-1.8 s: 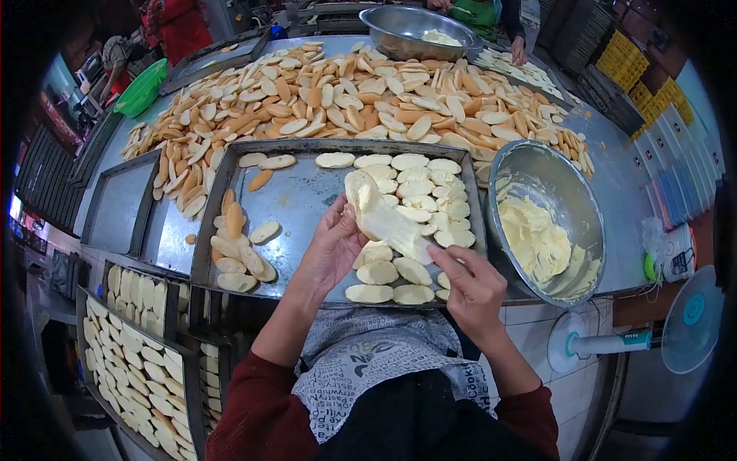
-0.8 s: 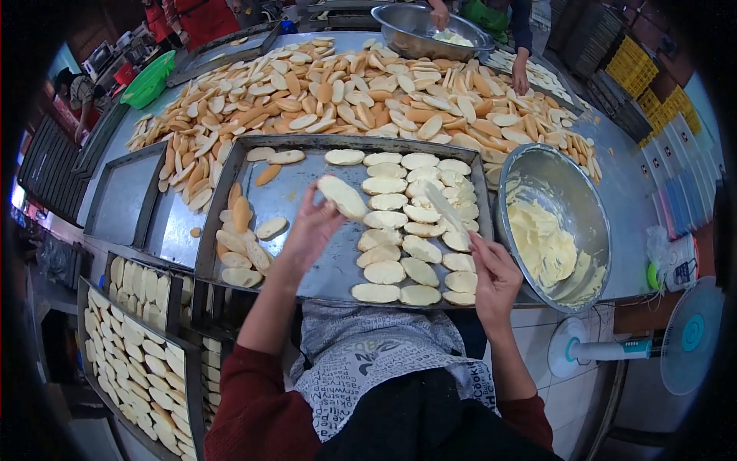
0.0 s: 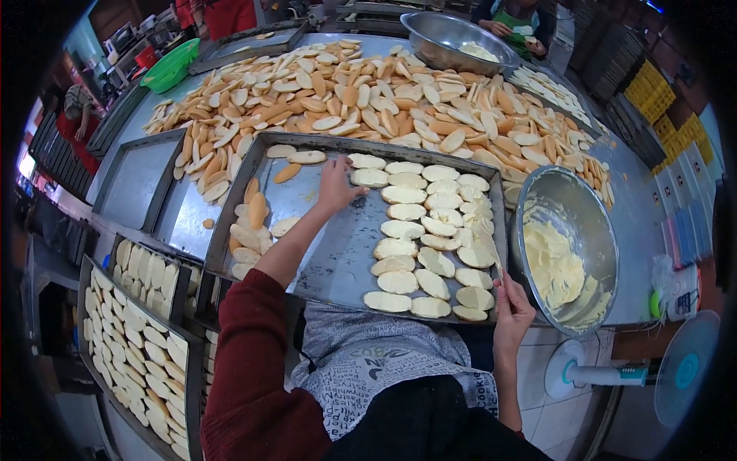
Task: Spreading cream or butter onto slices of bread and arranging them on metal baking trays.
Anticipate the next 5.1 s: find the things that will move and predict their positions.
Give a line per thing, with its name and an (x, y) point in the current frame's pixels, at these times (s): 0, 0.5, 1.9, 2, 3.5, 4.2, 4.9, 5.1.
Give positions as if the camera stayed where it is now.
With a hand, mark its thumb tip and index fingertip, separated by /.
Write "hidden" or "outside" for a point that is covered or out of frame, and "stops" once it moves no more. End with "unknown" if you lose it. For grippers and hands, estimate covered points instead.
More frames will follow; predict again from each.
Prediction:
translucent plastic spatula: (488, 248) (488, 240) (426, 228) (427, 229) (430, 244) (444, 205) (419, 257) (417, 266)
oval bread slice: (257, 210) (257, 210) (406, 219) (402, 216) (391, 205) (407, 235) (371, 212) (358, 210)
left hand: (364, 189)/(350, 168) (258, 180)/(252, 173) (387, 215)/(407, 209) (383, 214)/(403, 207) (382, 219)/(374, 185) (392, 235)/(395, 204) (360, 222)/(359, 189) (347, 215)/(344, 187)
right hand: (501, 287)/(505, 269) (500, 285)/(504, 267) (461, 265)/(452, 245) (465, 268)/(455, 247) (476, 296)/(460, 263) (474, 257)/(461, 225) (460, 300)/(446, 272) (464, 303)/(451, 279)

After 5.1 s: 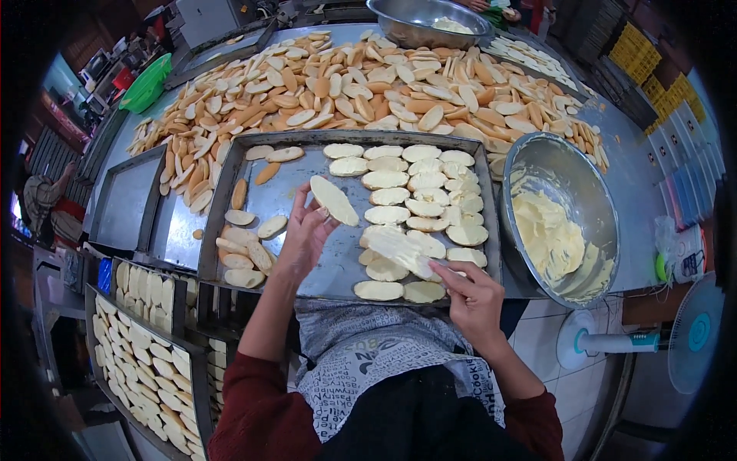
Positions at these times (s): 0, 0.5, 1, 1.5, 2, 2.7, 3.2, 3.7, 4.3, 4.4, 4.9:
translucent plastic spatula: (403, 251) (471, 234) (531, 223) (549, 234) (550, 242) (537, 239) (517, 217) (476, 212) (436, 228) (424, 228) (396, 247)
oval bread slice: (334, 201) (340, 184) stops
oval bread slice with a hole: (240, 217) (240, 217) (240, 217) (241, 217) (239, 197) (353, 204) (401, 214) (365, 226) (370, 224) (375, 225) (366, 225)
left hand: (325, 207)/(321, 180) (339, 196)/(328, 170) (319, 184)/(308, 167) (241, 220)/(232, 218) (251, 201)/(238, 194) (329, 194)/(354, 198) (375, 210)/(397, 204) (367, 219)/(380, 220) (355, 216)/(372, 205) (359, 219)/(374, 208) (348, 221)/(368, 205)
right hand: (456, 285)/(438, 261) (495, 273)/(496, 253) (540, 260)/(542, 240) (570, 254)/(566, 244) (572, 253)/(565, 244) (558, 253)/(553, 245) (537, 255)/(532, 240) (486, 256)/(484, 235) (452, 268)/(449, 248) (443, 266)/(441, 247) (439, 275)/(425, 256)

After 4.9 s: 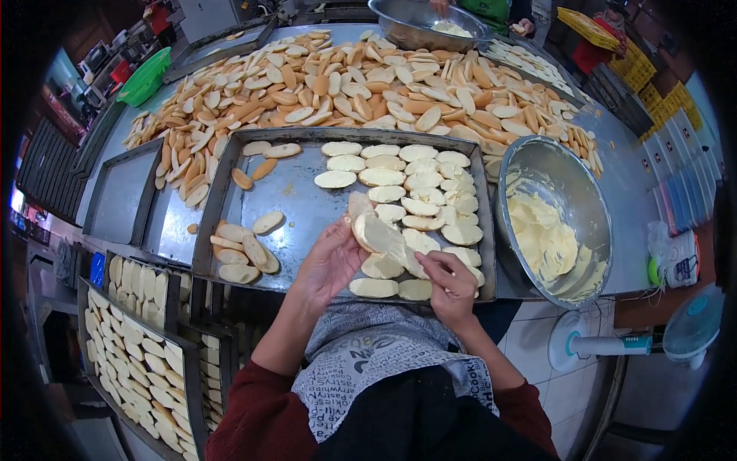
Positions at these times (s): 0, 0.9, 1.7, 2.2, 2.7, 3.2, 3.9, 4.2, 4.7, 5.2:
translucent plastic spatula: (391, 244) (392, 223) (392, 231) (380, 218) (393, 229) (401, 231) (489, 228) (490, 227) (487, 225) (510, 226)
oval bread slice with a hole: (364, 221) (372, 247) (350, 221) (343, 215) (335, 219) (333, 217) (345, 193) stops
left hand: (346, 217)/(365, 202) (356, 236)/(360, 207) (350, 229)/(339, 198) (344, 225)/(321, 195) (331, 223)/(314, 193) (324, 224)/(317, 188) (335, 206)/(327, 192) (333, 205)/(320, 190) (333, 200)/(322, 188) (250, 180)/(236, 171)
right hand: (434, 273)/(421, 253) (440, 265)/(421, 240) (446, 273)/(420, 243) (425, 264)/(413, 233) (443, 270)/(424, 243) (451, 267)/(434, 245) (508, 268)/(509, 249) (511, 267)/(512, 248) (510, 268)/(511, 249) (525, 264)/(527, 247)

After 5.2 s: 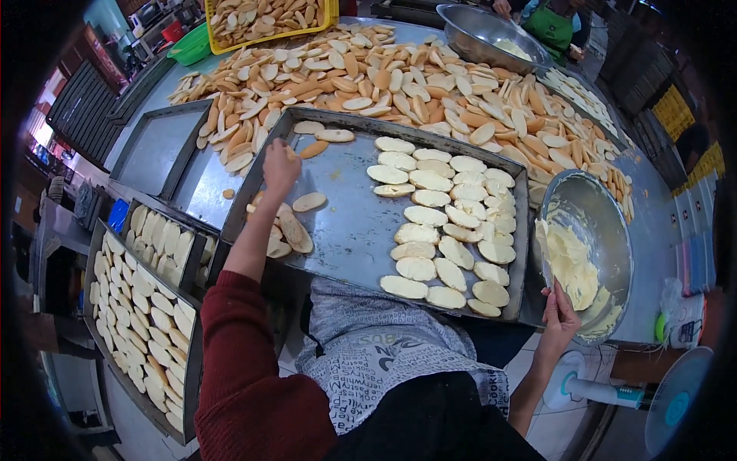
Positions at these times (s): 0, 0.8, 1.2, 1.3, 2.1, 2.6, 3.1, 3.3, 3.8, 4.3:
translucent plastic spatula: (545, 254) (518, 236) (556, 253) (549, 258) (562, 280) (560, 283) (509, 245) (489, 233) (498, 251) (553, 256)
oval bread slice: (289, 153) (442, 188) (472, 222) (467, 221) (496, 228) (493, 228) (510, 230) (506, 229) (483, 210) (556, 259)
left hand: (299, 155)/(287, 144) (398, 195)/(401, 182) (416, 224)/(416, 202) (410, 224)/(411, 204) (435, 225)/(441, 209) (440, 227)/(442, 208) (468, 232)/(471, 206) (468, 229)/(472, 204) (447, 213)/(447, 187) (533, 256)/(541, 229)
right hand: (551, 293)/(556, 277) (533, 281)/(533, 265) (567, 273)/(564, 262) (559, 276)/(555, 266) (580, 299)/(577, 291) (581, 303)/(577, 293) (523, 289)/(529, 269) (502, 290)/(509, 264) (516, 309)/(518, 283) (550, 301)/(558, 285)

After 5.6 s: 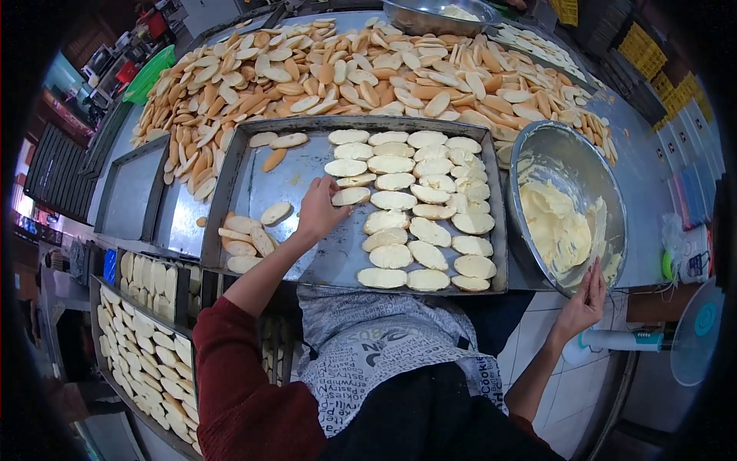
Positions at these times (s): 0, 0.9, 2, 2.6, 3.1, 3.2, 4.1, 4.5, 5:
translucent plastic spatula: (598, 230) (568, 217) (416, 217) (420, 237) (432, 186) (453, 188) (504, 209) (507, 208) (499, 203)
oval bread slice: (275, 213) (303, 194) (388, 201) (377, 206) (359, 228) (332, 227) (352, 213) stops
left hand: (348, 209)/(335, 190) (315, 197)/(306, 191) (369, 200)/(388, 190) (364, 201)/(369, 180) (348, 223)/(361, 201) (321, 220)/(333, 204) (342, 224)/(337, 206) (311, 212)/(300, 202) (335, 190)/(342, 179)
right hand: (589, 273)/(599, 260) (564, 261)/(572, 244) (449, 264)/(446, 242) (465, 283)/(449, 258) (459, 233)/(455, 208) (475, 235)/(475, 215) (512, 262)/(517, 243) stops

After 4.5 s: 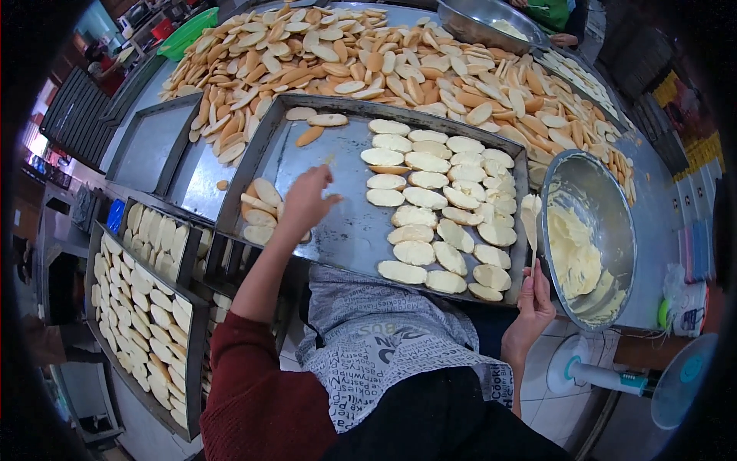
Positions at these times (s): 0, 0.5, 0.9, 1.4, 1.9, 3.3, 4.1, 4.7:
translucent plastic spatula: (531, 225) (525, 219) (526, 224) (525, 225) (523, 227) (527, 222) (472, 224) (454, 212)
oval bread slice: (267, 192) (267, 192) (267, 192) (267, 192) (267, 192) (266, 200) (419, 198) (444, 215)
left hand: (337, 195)/(327, 183) (365, 178)/(373, 169) (361, 180)/(374, 174) (359, 163)/(351, 158) (370, 177)/(354, 158) (262, 201)/(267, 189) (407, 186)/(417, 181) (418, 200)/(436, 197)
right hand: (527, 278)/(535, 261) (525, 274)/(533, 256) (527, 276)/(534, 260) (525, 278)/(533, 261) (523, 279)/(531, 261) (526, 273)/(531, 256) (482, 268)/(479, 249) (463, 260)/(469, 238)

